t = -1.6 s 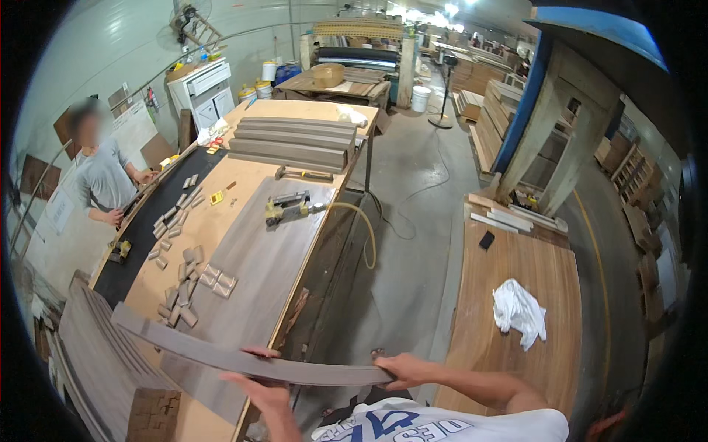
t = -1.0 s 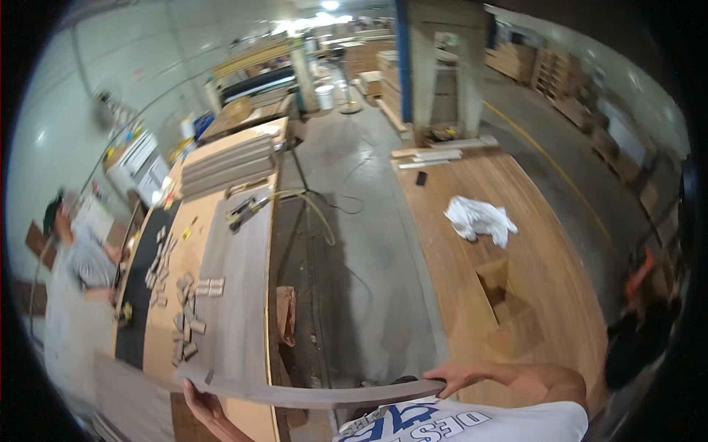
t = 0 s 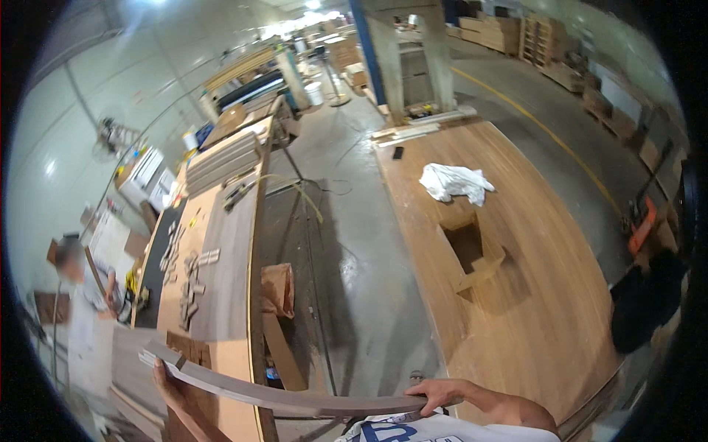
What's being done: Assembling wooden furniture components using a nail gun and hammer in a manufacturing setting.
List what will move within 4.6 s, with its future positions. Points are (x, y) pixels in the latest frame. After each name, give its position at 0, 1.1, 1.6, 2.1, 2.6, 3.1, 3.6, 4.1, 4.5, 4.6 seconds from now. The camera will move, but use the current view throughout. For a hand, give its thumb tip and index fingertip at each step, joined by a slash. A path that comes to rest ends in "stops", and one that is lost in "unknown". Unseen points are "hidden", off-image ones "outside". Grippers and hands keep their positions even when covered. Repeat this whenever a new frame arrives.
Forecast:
curved grey wooden strip: (282, 396) outside (133, 386) (133, 401) (136, 401) hidden hidden hidden hidden hidden
curved grey wooden strip: (277, 404) outside hidden hidden hidden hidden hidden hidden hidden hidden
right hand: (421, 415)/(406, 404) outside/(241, 441) (156, 397)/(160, 395) (144, 407)/(134, 395) (152, 408)/(145, 399) (156, 411)/(150, 401) (168, 430)/(161, 426) (165, 435)/(153, 427) (174, 404)/(158, 395) (174, 409)/(157, 400)

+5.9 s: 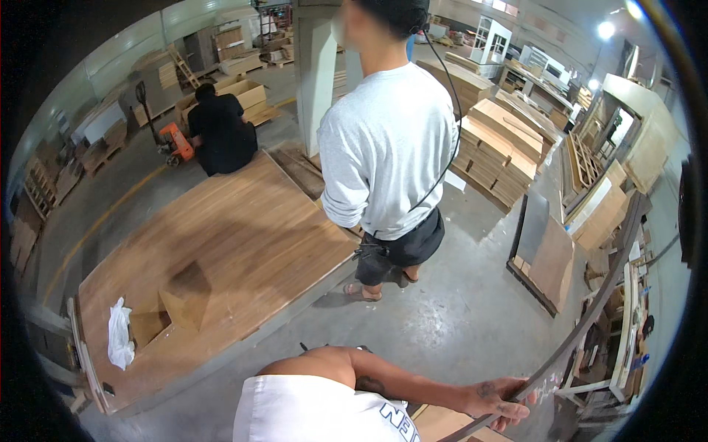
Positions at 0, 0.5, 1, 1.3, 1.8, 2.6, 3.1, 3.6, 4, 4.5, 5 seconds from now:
curved grey wooden strip: (584, 323) (582, 350) (582, 366) (584, 367) hidden hidden hidden hidden hidden hidden hidden
left hand: (526, 410)/(528, 403) (514, 423)/(518, 417) (510, 433)/(514, 428) (513, 434)/(522, 430) unknown
right hand: outside outside outside outside outside outside outside outside outside outside (245, 394)/(247, 393)

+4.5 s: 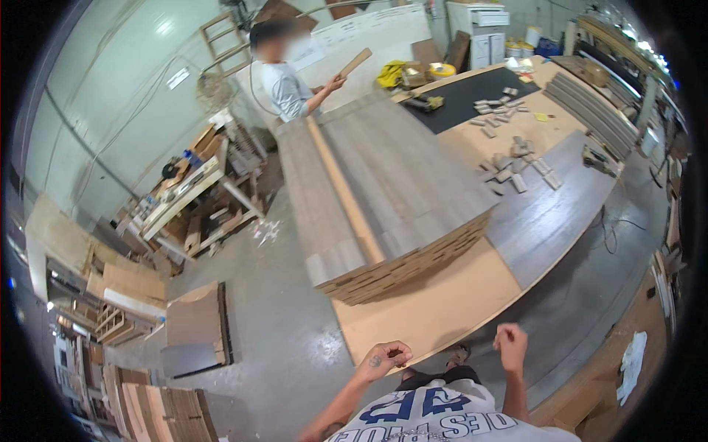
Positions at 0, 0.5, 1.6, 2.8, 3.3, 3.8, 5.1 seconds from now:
left hand: (410, 354)/(410, 355) (540, 320)/(535, 322) (594, 230)/(591, 231) (590, 191)/(587, 194) (577, 194)/(579, 198) stops
right hand: (501, 329)/(498, 331) (529, 380)/(527, 380) (608, 276)/(605, 279) (606, 253)/(604, 257) stops

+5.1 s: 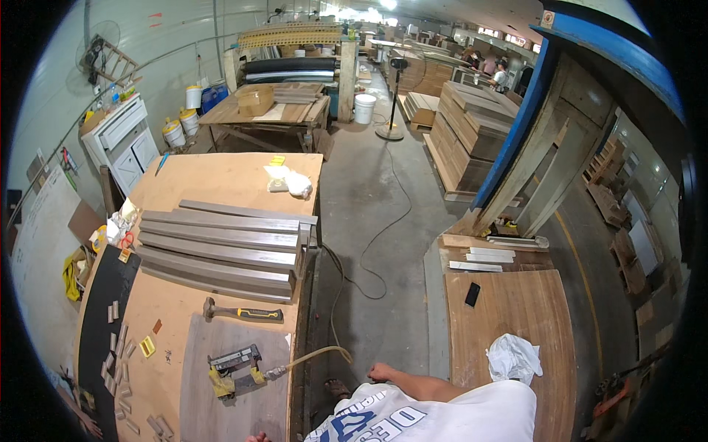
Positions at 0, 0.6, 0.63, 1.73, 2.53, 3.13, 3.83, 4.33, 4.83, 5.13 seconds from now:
left hand: (251, 439)/(253, 437) (253, 438)/(256, 437) (253, 437)/(256, 437) (248, 440)/(254, 440) (260, 439)/(258, 433) (267, 412)/(266, 406) (279, 403)/(279, 399) (280, 401)/(279, 395) (277, 422)/(277, 420) outside
right hand: (366, 377)/(371, 379) (364, 376)/(369, 379) (364, 376)/(369, 379) (363, 374)/(368, 376) (362, 375)/(364, 377) (369, 379)/(372, 382) (382, 402)/(384, 403) (374, 398)/(375, 401) (331, 333)/(331, 327) (262, 339)/(256, 327)

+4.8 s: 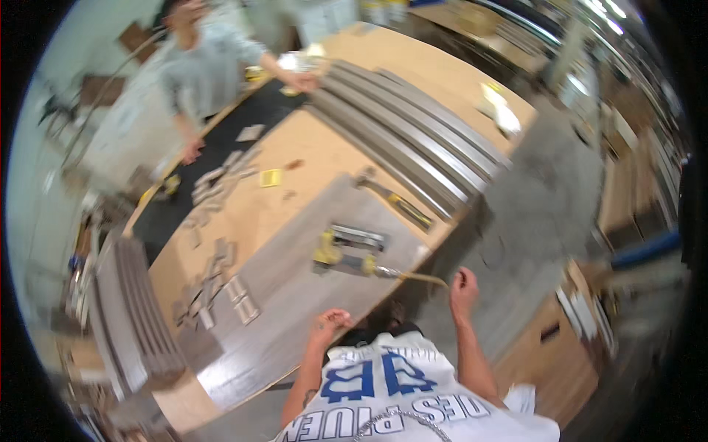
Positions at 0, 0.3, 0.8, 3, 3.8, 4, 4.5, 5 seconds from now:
left hand: (347, 315)/(347, 312) (322, 334)/(327, 339) (317, 332)/(321, 333) (318, 330)/(320, 332) (325, 328)/(333, 327) (333, 313)/(336, 308) (278, 331)/(279, 330) (281, 326)/(281, 326)
right hand: (459, 275)/(462, 269) (402, 238)/(405, 223) (367, 272)/(371, 248) (372, 271)/(379, 250) (373, 268)/(374, 247) (345, 284)/(340, 261) (299, 310)/(286, 296) (290, 315)/(277, 301)

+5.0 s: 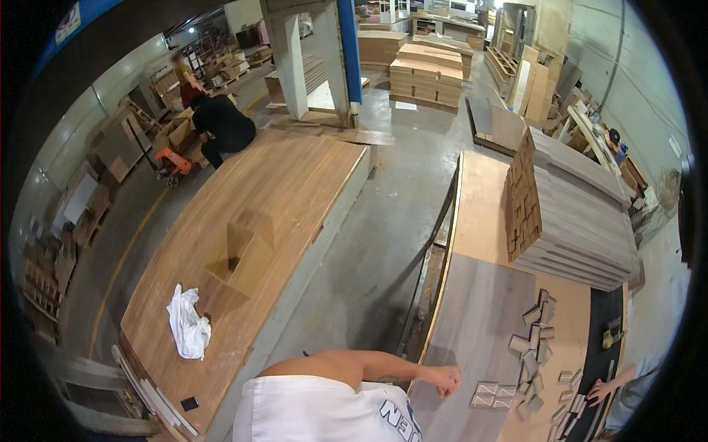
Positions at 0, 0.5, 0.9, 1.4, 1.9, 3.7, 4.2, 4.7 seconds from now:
left hand: (450, 392)/(450, 393) (454, 390)/(451, 394) (449, 394)/(447, 395) (444, 376)/(435, 376) (456, 380)/(445, 379) (444, 369)/(438, 367) (446, 381)/(441, 381) (451, 380)/(442, 382)
right hand: (446, 417)/(464, 420) (445, 417)/(463, 419) (441, 424)/(458, 427) (414, 441)/outside (420, 438)/(435, 441) (417, 440)/outside stops

